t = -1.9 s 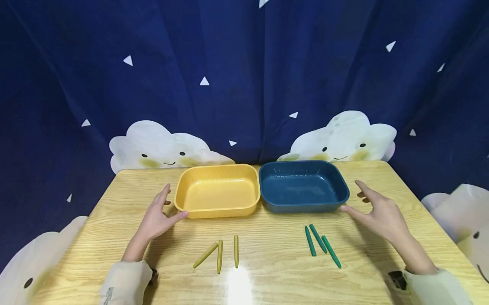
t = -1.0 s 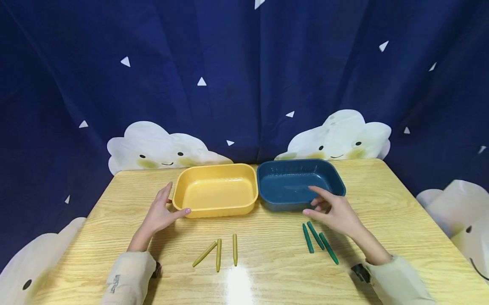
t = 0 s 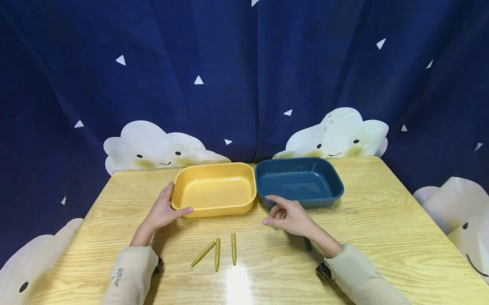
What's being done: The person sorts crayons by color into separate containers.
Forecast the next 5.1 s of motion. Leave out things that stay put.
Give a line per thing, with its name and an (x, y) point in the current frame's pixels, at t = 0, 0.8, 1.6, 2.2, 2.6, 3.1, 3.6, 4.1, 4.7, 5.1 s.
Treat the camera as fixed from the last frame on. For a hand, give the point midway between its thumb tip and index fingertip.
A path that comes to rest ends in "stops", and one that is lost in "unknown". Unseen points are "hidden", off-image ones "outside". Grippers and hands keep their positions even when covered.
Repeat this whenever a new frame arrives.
yellow crayon: (234, 249) (234, 249) (234, 249) (234, 249) (235, 250) (236, 250) (240, 251) (243, 251) (243, 240) (245, 235)
right hand: (266, 209) (241, 225) (234, 236) (232, 242) (236, 245) (237, 245) (241, 247) (240, 243) (241, 230) (244, 225)

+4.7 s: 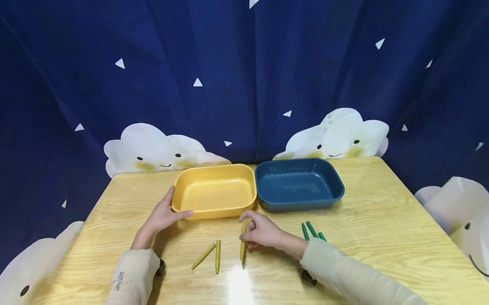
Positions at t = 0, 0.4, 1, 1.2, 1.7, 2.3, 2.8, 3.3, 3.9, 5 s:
yellow crayon: (243, 242) (245, 237) (250, 225) (250, 222) (251, 211) (248, 201) (243, 192) (235, 183) (230, 180) (198, 198)
right hand: (241, 231) (244, 226) (249, 214) (249, 212) (250, 202) (247, 190) (243, 183) (236, 175) (230, 173) (231, 181)

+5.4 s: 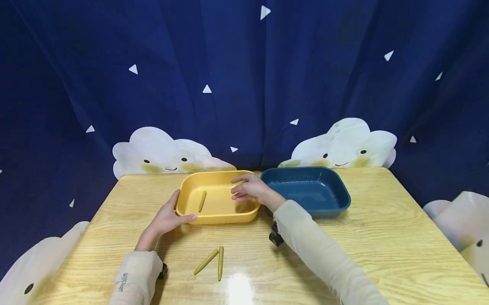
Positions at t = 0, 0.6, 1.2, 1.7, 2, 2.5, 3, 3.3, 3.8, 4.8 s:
right hand: (234, 187) (232, 193) (234, 210) (231, 235) (232, 242) (231, 248) (228, 249) (228, 249) (227, 252) (228, 258)

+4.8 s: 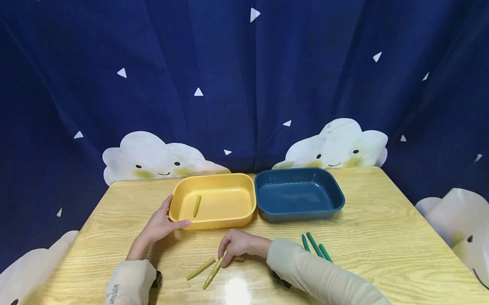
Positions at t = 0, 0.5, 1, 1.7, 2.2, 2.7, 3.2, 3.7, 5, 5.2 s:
yellow crayon: (214, 272) (216, 268) (216, 262) (222, 250) (226, 235) (227, 212) (222, 201) (216, 191) (219, 196) (220, 194)
right hand: (223, 262) (225, 259) (227, 252) (234, 238) (238, 224) (239, 204) (235, 193) (229, 184) (227, 193) (230, 192)

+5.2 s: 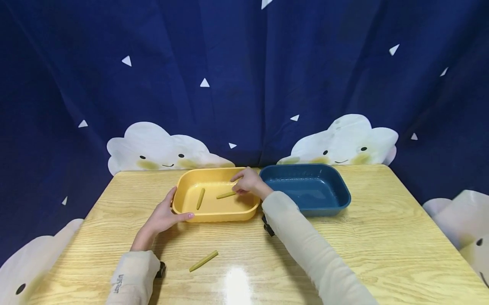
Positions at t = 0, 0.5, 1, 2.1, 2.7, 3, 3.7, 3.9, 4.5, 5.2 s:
right hand: (234, 186) (236, 186) (235, 193) (227, 231) (220, 241) (216, 246) (215, 254) stops

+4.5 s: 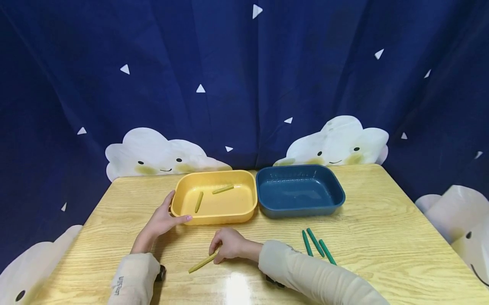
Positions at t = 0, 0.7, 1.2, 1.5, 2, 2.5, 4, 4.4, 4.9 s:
yellow crayon: (203, 263) (206, 261) (207, 253) (208, 250) (214, 243) (219, 236) (227, 197) (229, 190) (225, 184)
right hand: (215, 259) (216, 256) (216, 247) (218, 243) (224, 235) (228, 229) (237, 189) (239, 182) (235, 176)

